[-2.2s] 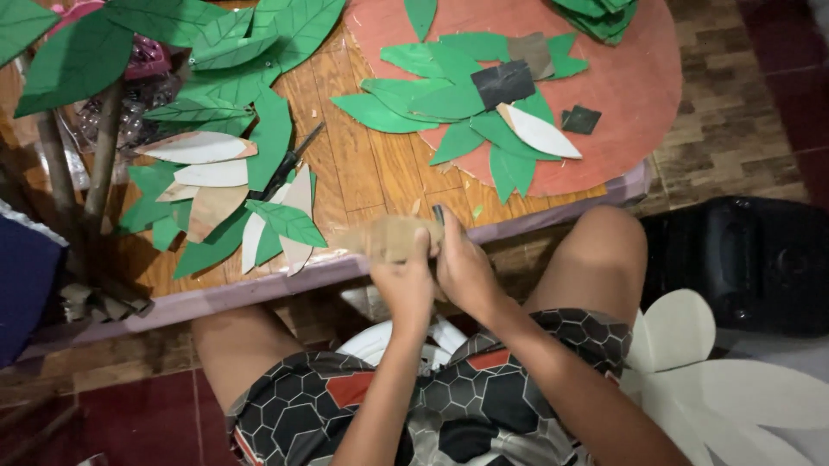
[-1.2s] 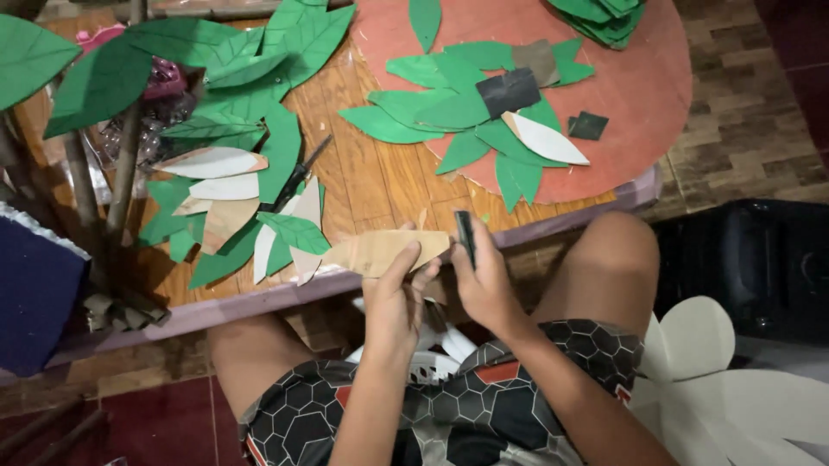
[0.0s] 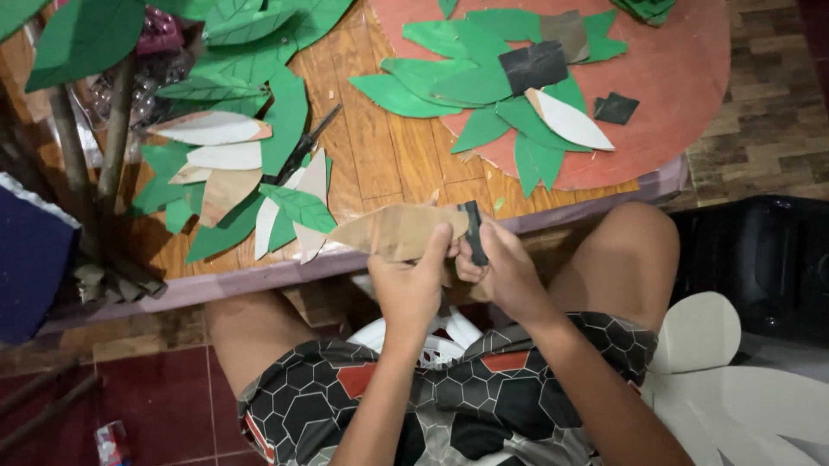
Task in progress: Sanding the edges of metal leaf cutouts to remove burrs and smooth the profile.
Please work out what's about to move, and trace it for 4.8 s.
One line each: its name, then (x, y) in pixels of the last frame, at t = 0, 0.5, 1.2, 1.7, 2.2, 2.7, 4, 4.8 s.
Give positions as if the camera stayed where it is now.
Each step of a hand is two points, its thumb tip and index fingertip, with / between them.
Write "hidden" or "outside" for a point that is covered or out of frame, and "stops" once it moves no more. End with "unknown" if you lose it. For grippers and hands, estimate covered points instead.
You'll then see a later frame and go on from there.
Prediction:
green and tan leaf cutout: (399, 232) (398, 224) (402, 236) (415, 234) (421, 234) (434, 245) (406, 241) (425, 243)
folded dark sandpaper piece: (474, 233) (470, 231) (460, 236) (466, 231) (465, 237) (469, 240) (500, 212) (492, 238)
left hand: (444, 227)/(429, 211) (437, 217)/(429, 219) (439, 228)/(438, 230) (458, 233)/(446, 228) (459, 231)/(442, 224) (467, 229)/(462, 228) (444, 238)/(423, 209) (445, 247)/(442, 244)
right hand: (484, 222)/(452, 227) (481, 221)/(457, 224) (462, 232)/(449, 228) (470, 230)/(460, 217) (471, 234)/(459, 221) (475, 231)/(470, 218) (507, 204)/(491, 196) (466, 250)/(458, 235)

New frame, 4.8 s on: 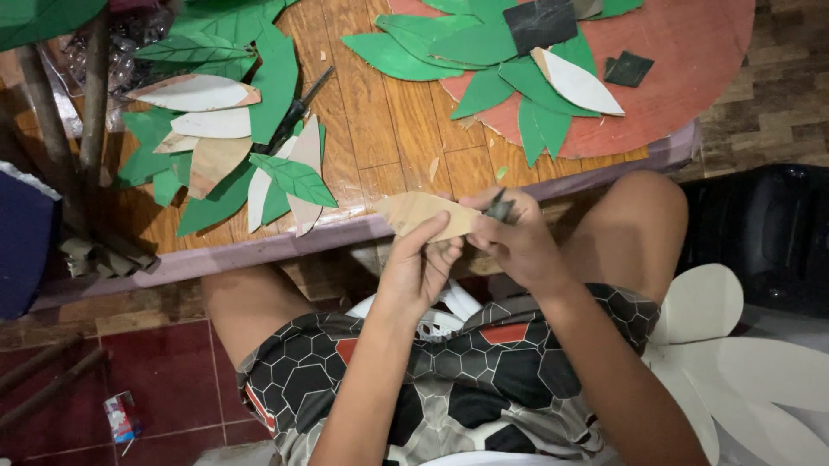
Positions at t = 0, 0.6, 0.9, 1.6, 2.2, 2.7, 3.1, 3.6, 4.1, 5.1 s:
green and tan leaf cutout: (427, 215) (406, 209) (412, 208) (425, 232) (418, 210) (414, 210) (419, 212) (423, 223) stops
folded dark sandpaper piece: (497, 210) (487, 185) (469, 191) (472, 186) (483, 187) (473, 184) (460, 172) (436, 198) (435, 196) (430, 202)
left hand: (448, 219)/(445, 215) (439, 198)/(421, 184) (414, 212)/(405, 218) (425, 240)/(429, 245) (419, 204)/(410, 223) (415, 204)/(408, 224) (417, 215)/(410, 229) (409, 228)/(422, 242) (403, 226)/(420, 252) (401, 224)/(421, 249)
right hand: (470, 222)/(462, 206) (477, 190)/(474, 185) (470, 198)/(458, 188) (466, 183)/(464, 185) (487, 182)/(465, 173) (477, 182)/(473, 174) (449, 177)/(449, 164) (441, 204)/(428, 208) (445, 204)/(430, 208) (444, 191)/(427, 198)

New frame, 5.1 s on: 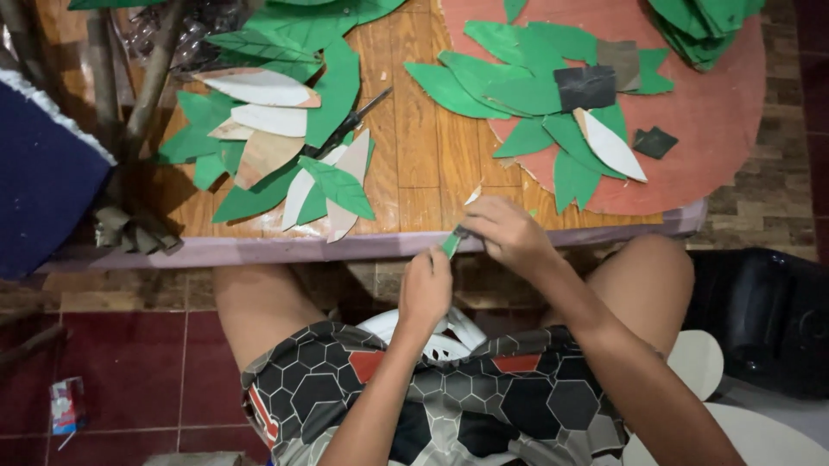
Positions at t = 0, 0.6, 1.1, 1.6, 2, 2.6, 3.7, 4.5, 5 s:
folded dark sandpaper piece: (464, 229) (468, 221) (451, 230) (457, 227) (447, 230) (466, 210) hidden (459, 215) (443, 237)
left hand: (435, 245)/(445, 272) (435, 250)/(442, 270) (440, 255)/(448, 256) (436, 247)/(441, 251) (437, 251)/(449, 258) (439, 248)/(453, 263) (435, 250)/(445, 262) (435, 262)/(433, 258) (435, 250)/(449, 268)
right hand: (479, 221)/(461, 224) (483, 215)/(464, 215) (469, 226)/(453, 225) (462, 227)/(453, 219) (463, 235)/(457, 227) (469, 218)/(478, 219) (469, 249)/(470, 252) (463, 221)/(464, 218) (448, 244)/(454, 239)

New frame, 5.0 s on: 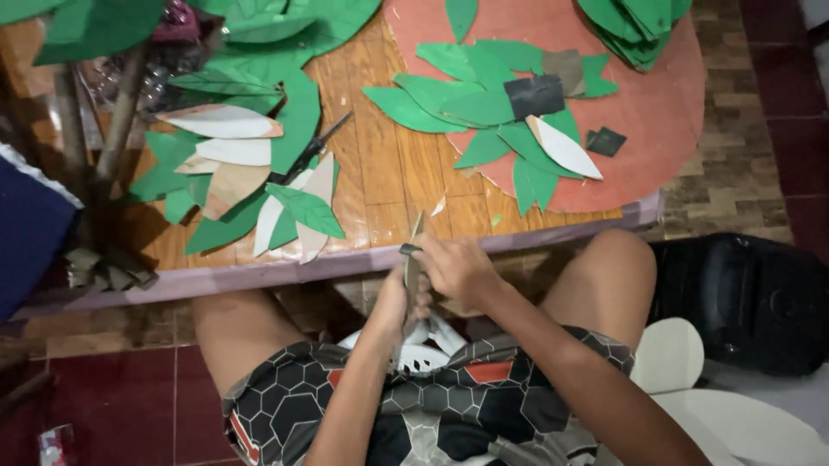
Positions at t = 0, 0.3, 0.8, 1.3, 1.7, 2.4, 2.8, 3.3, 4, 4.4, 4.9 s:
folded dark sandpaper piece: (411, 249) (434, 225) (424, 245) (428, 228) (424, 235) (416, 247) (422, 219) hidden hidden (414, 261) (409, 258)
left hand: (409, 262)/(425, 279) (418, 250)/(424, 272) (414, 251)/(419, 275) stops
right hand: (415, 255)/(422, 250) (434, 231)/(439, 230) (430, 245)/(425, 248) (432, 231)/(427, 228) (436, 244)/(424, 238) (424, 248)/(413, 246) (429, 225)/(424, 223) (424, 251)/(423, 252) (419, 258)/(421, 257) (417, 266)/(414, 265) (416, 260)/(412, 255)

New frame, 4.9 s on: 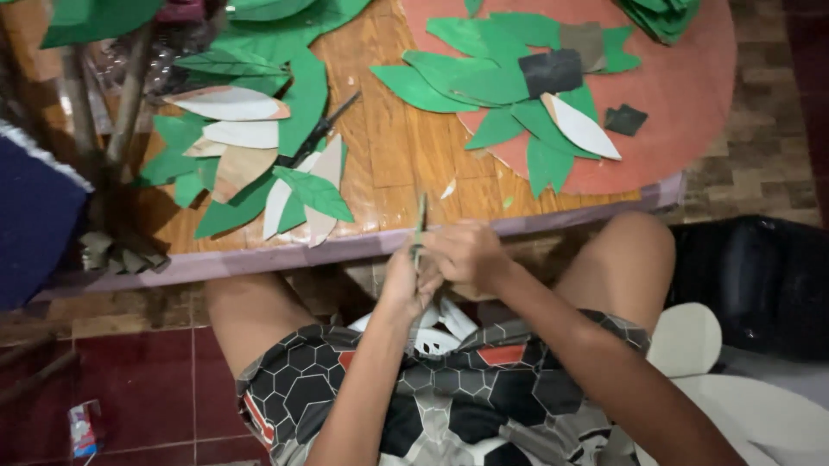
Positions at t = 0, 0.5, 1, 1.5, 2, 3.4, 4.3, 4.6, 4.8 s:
green and tan leaf cutout: (420, 237) (422, 239) (425, 237) (423, 234) (423, 237) (405, 216) (419, 227) (423, 227) (426, 232)
folded dark sandpaper piece: (420, 247) (426, 260) (432, 272) (425, 263) (465, 201) (471, 219) (449, 252) stops
left hand: (418, 239)/(428, 261) (417, 238)/(425, 259) (417, 236)/(426, 254) (420, 233)/(427, 255) (425, 233)/(426, 255) (396, 218)/(403, 223) (415, 225)/(429, 234) (417, 223)/(433, 249) (421, 224)/(437, 252)
right hand: (426, 249)/(422, 244) (424, 270)/(424, 266) (423, 274)/(429, 267) (428, 261)/(432, 259) (455, 207)/(454, 201) (460, 221)/(459, 235) (429, 256)/(433, 265) (431, 262)/(430, 267) (439, 258)/(438, 260)

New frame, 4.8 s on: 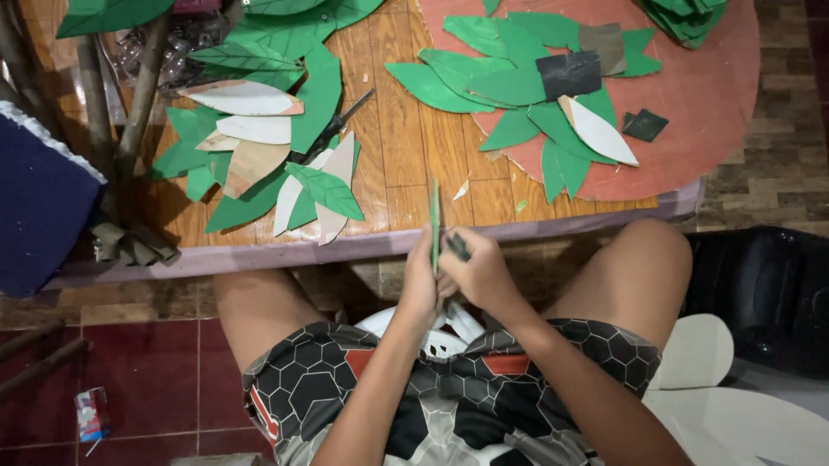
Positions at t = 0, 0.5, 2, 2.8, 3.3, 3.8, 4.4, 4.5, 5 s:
green and tan leaf cutout: (435, 230) (436, 244) (447, 253) (452, 251) (442, 235) stops
folded dark sandpaper piece: (457, 246) (480, 211) (462, 226) (467, 227) (505, 207) stops
left hand: (430, 222)/(446, 251) (428, 231)/(442, 256) (449, 231)/(448, 268) (450, 232)/(453, 263) (435, 228)/(443, 258) stops
right hand: (447, 256)/(446, 259) (477, 216)/(480, 202) (453, 224)/(458, 224) (458, 226)/(460, 222) (489, 208)/(504, 191) (483, 207)/(484, 211) (488, 201)/(482, 204) (489, 201)/(482, 202) (493, 197)/(486, 193)

